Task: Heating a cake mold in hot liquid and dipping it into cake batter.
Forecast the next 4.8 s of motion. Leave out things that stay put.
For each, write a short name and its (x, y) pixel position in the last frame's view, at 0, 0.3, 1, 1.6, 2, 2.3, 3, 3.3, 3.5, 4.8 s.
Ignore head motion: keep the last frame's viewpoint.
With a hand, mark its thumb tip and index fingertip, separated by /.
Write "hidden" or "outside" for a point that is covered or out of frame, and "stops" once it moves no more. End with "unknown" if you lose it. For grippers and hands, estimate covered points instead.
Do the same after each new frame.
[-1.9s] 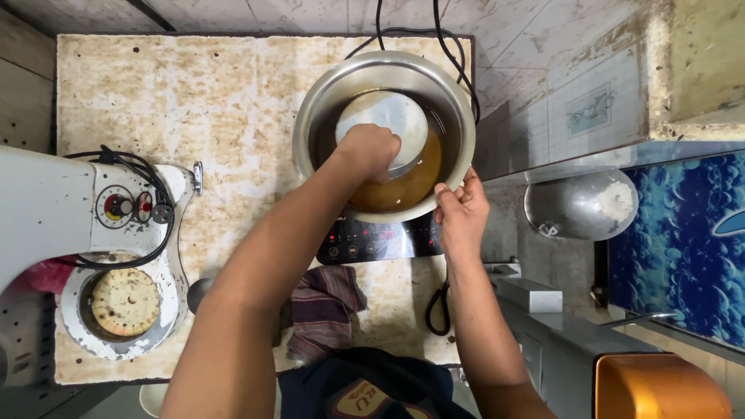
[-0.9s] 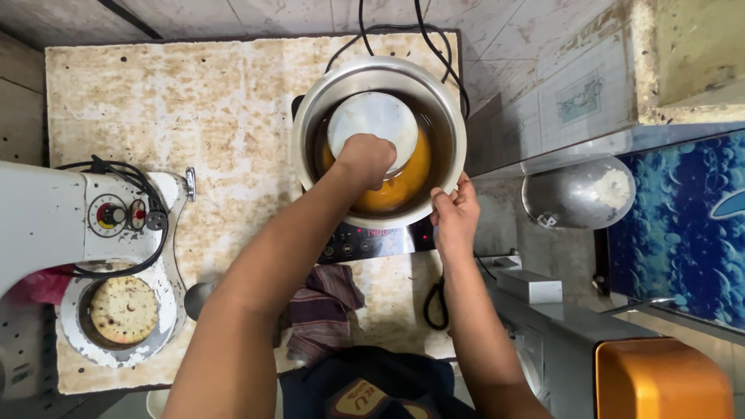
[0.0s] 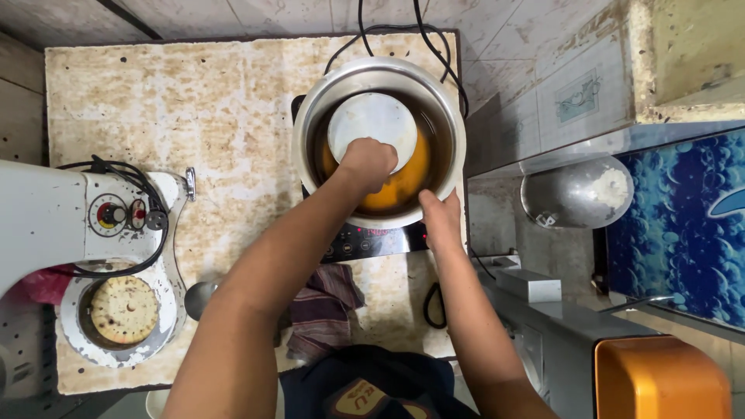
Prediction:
round aluminium cake mold: (372, 134) (372, 131) (376, 128) (370, 126) (377, 127) (395, 146) (370, 144) (377, 134) (385, 138) (376, 135)
left hand: (376, 182)/(378, 166) (371, 176)/(377, 164) (370, 150)/(368, 136) (353, 119)/(358, 117) (360, 124)/(364, 119) (376, 147)/(394, 128) (347, 126)/(361, 110) (366, 118)/(374, 104) (388, 147)/(379, 118) (353, 167)/(350, 115)
right hand: (424, 193)/(428, 176) (423, 192)/(428, 173) (422, 189)/(428, 168) (421, 187)/(429, 165) (422, 188)/(428, 165) (422, 187)/(430, 165) (423, 187)/(430, 164) (424, 184)/(452, 164) (427, 184)/(471, 165) (446, 245)/(475, 220)

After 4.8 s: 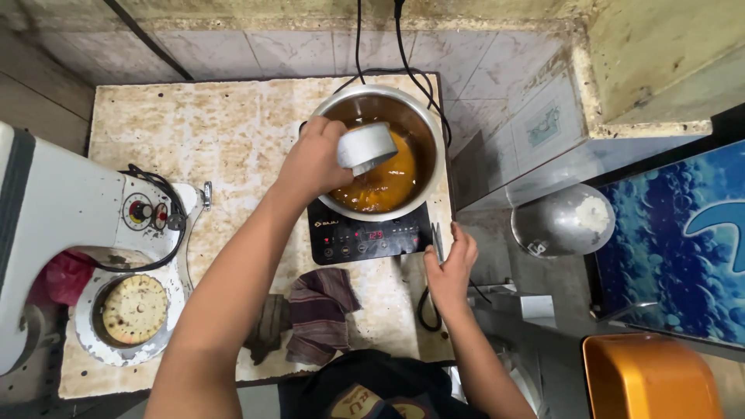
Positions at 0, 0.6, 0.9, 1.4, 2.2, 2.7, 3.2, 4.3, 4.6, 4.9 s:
round aluminium cake mold: (365, 148) (349, 148) (349, 147) (351, 151) (352, 152) (336, 156) (338, 162) (342, 165) (332, 167) (323, 162)
left hand: (347, 175)/(344, 132) (333, 166)/(321, 124) (331, 166)/(320, 123) (337, 169)/(324, 128) (334, 168)/(323, 129) (309, 190)/(291, 143) (315, 202)/(290, 157) (318, 206)/(299, 166) (307, 201)/(288, 170) (284, 197)/(282, 182)
right hand: (430, 250)/(454, 225) (376, 180)/(366, 157) (368, 186)/(354, 168) (367, 190)/(352, 174) (395, 180)/(407, 174) (361, 213)/(351, 178) (341, 220)/(332, 184) (338, 225)/(326, 197) (351, 223)/(342, 189) (372, 204)/(369, 179)

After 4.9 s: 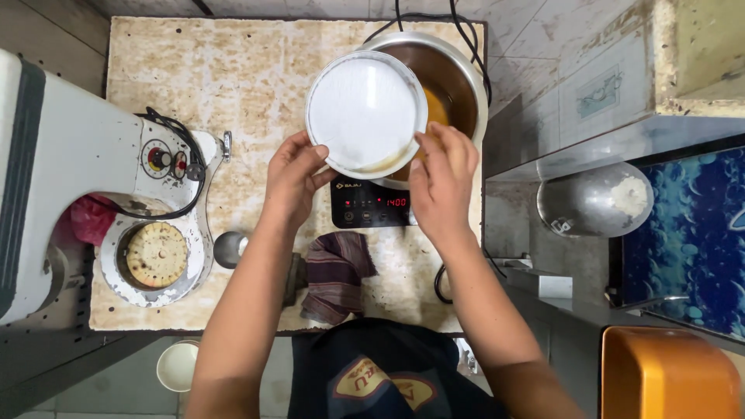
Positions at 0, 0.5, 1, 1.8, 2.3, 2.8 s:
round aluminium cake mold: (367, 114) (375, 143) (384, 183) (376, 206) (375, 211) (398, 222)
left hand: (322, 149)/(319, 133) (325, 178)/(331, 159) (346, 200)/(332, 171) (339, 200)/(325, 198) (342, 205)/(324, 202) (318, 216)/(321, 223)
right hand: (417, 165)/(417, 137) (433, 169)/(447, 142) (413, 207)/(448, 158) (404, 234)/(439, 188) (401, 240)/(435, 193) (438, 230)/(452, 195)

